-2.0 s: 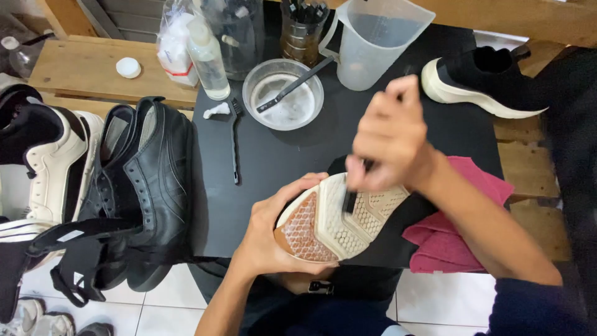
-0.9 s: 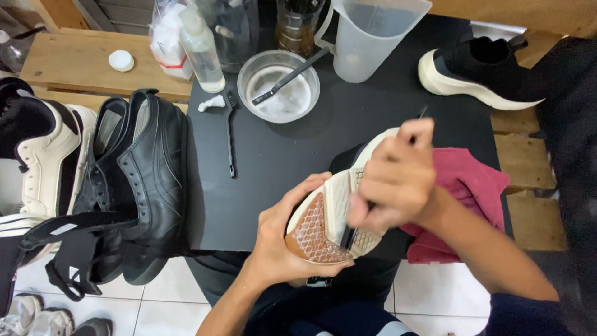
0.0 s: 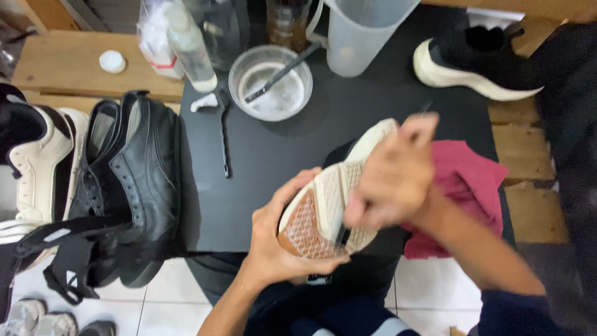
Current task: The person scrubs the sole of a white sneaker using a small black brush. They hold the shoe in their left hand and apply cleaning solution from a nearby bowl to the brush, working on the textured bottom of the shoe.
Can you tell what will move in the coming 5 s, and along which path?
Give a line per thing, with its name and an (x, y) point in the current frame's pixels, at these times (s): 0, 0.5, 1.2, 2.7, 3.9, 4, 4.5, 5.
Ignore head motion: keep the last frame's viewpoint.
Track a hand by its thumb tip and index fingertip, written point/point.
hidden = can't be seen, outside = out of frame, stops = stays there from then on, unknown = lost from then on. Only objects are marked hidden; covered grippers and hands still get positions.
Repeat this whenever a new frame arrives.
sneaker with white and brown sole: (340, 191) (343, 190) (341, 190) (339, 200) (342, 202) (349, 212) stops
small black brush: (349, 224) (346, 229) (349, 233) (346, 237) (349, 247) (362, 193) (358, 186) (358, 184)
left hand: (347, 261)/(308, 176) (353, 260)/(310, 178) (348, 262)/(306, 180) (350, 270)/(312, 192) (355, 278)/(321, 198) (350, 275)/(317, 196) (349, 276)/(318, 200) (347, 270)/(319, 192)
right hand: (362, 188)/(381, 200) (353, 193)/(373, 203) (359, 195)/(380, 207) (356, 191)/(374, 210) (346, 206)/(371, 214) (365, 176)/(385, 179) (373, 149)/(389, 165) (361, 147)/(379, 158)

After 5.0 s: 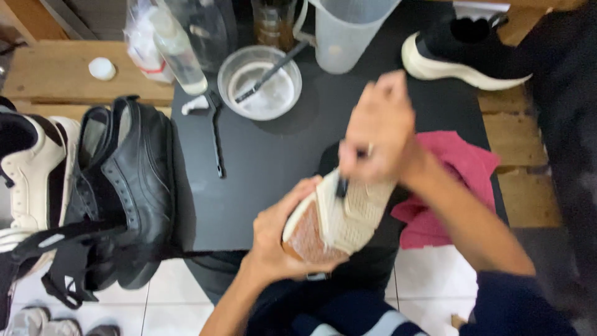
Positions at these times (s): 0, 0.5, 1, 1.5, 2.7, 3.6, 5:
sneaker with white and brown sole: (343, 201) (345, 194) (354, 201) (368, 198) (353, 201) (312, 197) (295, 201)
small black brush: (347, 175) (351, 158) (361, 170) (382, 191) (364, 192) (311, 238) (301, 187)
left hand: (341, 261)/(310, 186) (342, 253)/(313, 180) (354, 264)/(325, 193) (379, 265)/(345, 221) (370, 263)/(331, 224) (330, 266)/(282, 201) (298, 255)/(262, 182)
right hand: (348, 139)/(366, 149) (356, 126)/(370, 133) (365, 133)/(383, 146) (387, 159)/(405, 177) (373, 166)/(385, 184) (309, 196)/(328, 210) (300, 147)/(308, 161)

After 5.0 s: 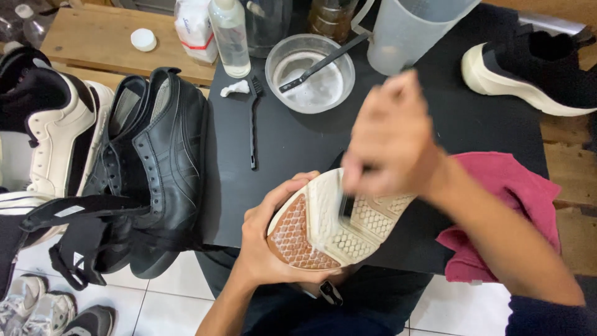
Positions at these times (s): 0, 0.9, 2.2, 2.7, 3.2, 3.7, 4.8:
sneaker with white and brown sole: (340, 210) (337, 200) (363, 179) (361, 179) (363, 178) stops
small black brush: (351, 195) (347, 212) (380, 236) (377, 225) (386, 215) (394, 213) (383, 244)
left hand: (336, 273)/(304, 183) (351, 262)/(312, 172) (369, 260)/(320, 181) (375, 255)/(317, 182) (372, 257)/(314, 181) (373, 258)/(314, 180) (366, 252)/(314, 180)
right hand: (357, 149)/(363, 167) (360, 161)/(380, 180) (387, 191)/(404, 206) (386, 178)/(398, 199) (396, 173)/(407, 191) (409, 170)/(422, 188) (393, 200)/(407, 213)

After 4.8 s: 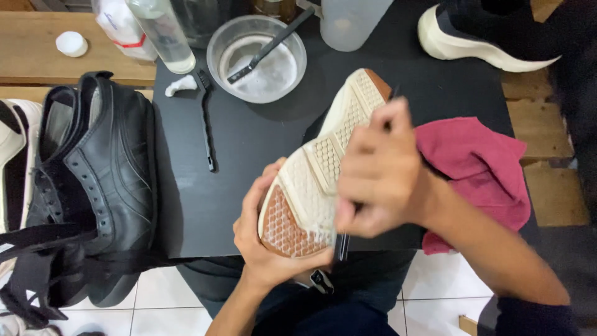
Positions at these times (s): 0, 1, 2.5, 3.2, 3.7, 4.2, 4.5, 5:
sneaker with white and brown sole: (326, 165) (324, 173) (321, 158) (349, 157) (350, 154) (348, 156) (347, 158) (344, 160)
small black brush: (346, 232) (361, 220) (302, 4) (404, 183) (414, 169) (411, 169) (410, 186) (395, 198)
left hand: (336, 241)/(270, 175) (335, 253)/(265, 181) (328, 237)/(250, 162) (373, 232)/(282, 177) (372, 229)/(286, 175) (368, 233)/(284, 174) (367, 234)/(283, 170) (360, 233)/(280, 171)
right hand: (351, 185)/(367, 197) (366, 171)/(381, 184) (314, 10)/outside (418, 144)/(440, 165) (433, 136)/(450, 158) (417, 137)/(432, 156) (413, 160)/(425, 180) (394, 168)/(412, 185)

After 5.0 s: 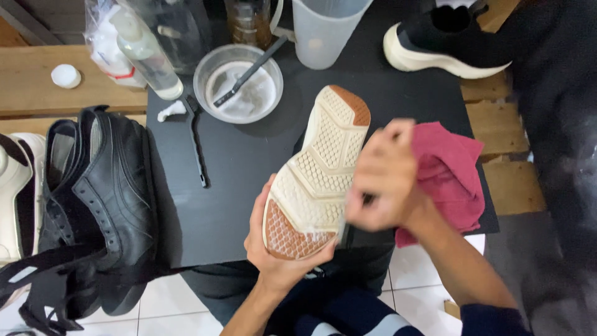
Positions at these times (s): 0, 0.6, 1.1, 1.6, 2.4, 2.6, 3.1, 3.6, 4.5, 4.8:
small black brush: (359, 205) (361, 178) (361, 169) (351, 181) (347, 201) (351, 181) (349, 177) (344, 176) (332, 207) (345, 177)
right hand: (357, 181)/(372, 194) (359, 156)/(370, 171) (355, 147)/(370, 160) (352, 151)/(368, 163) (351, 166)/(363, 181) (353, 149)/(369, 164) (350, 145)/(367, 158) (345, 145)/(362, 156) (334, 171)/(348, 183) (343, 146)/(359, 159)

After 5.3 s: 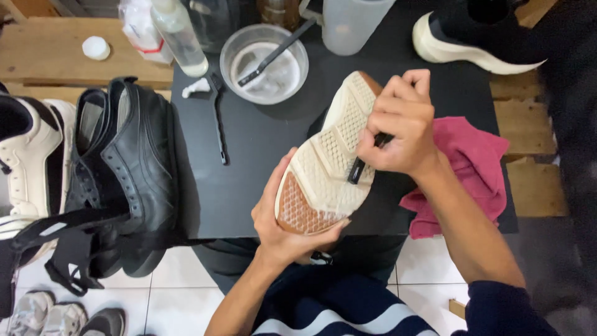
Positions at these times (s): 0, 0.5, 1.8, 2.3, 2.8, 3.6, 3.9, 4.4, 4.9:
sneaker with white and brown sole: (331, 155) (332, 155) (328, 192) (307, 194) (311, 199) (314, 194) (324, 192) (322, 186) (304, 153)
small black brush: (364, 158) (353, 167) (321, 179) (312, 202) (312, 200) (320, 190) (330, 156) (313, 54) (286, 59)
left hand: (347, 222)/(284, 159) (349, 223)/(284, 158) (344, 239)/(291, 169) (299, 256)/(276, 158) (293, 256)/(284, 158) (301, 250)/(285, 159) (304, 250)/(286, 159) (298, 251)/(278, 156) (287, 213)/(255, 130)
right hand: (368, 126)/(384, 141) (355, 131)/(372, 145) (320, 141)/(330, 165) (297, 179)/(319, 176) (299, 179)/(325, 173) (315, 147)/(335, 158) (319, 113)/(343, 128) (312, 33)/(341, 52) (291, 50)/(294, 45)

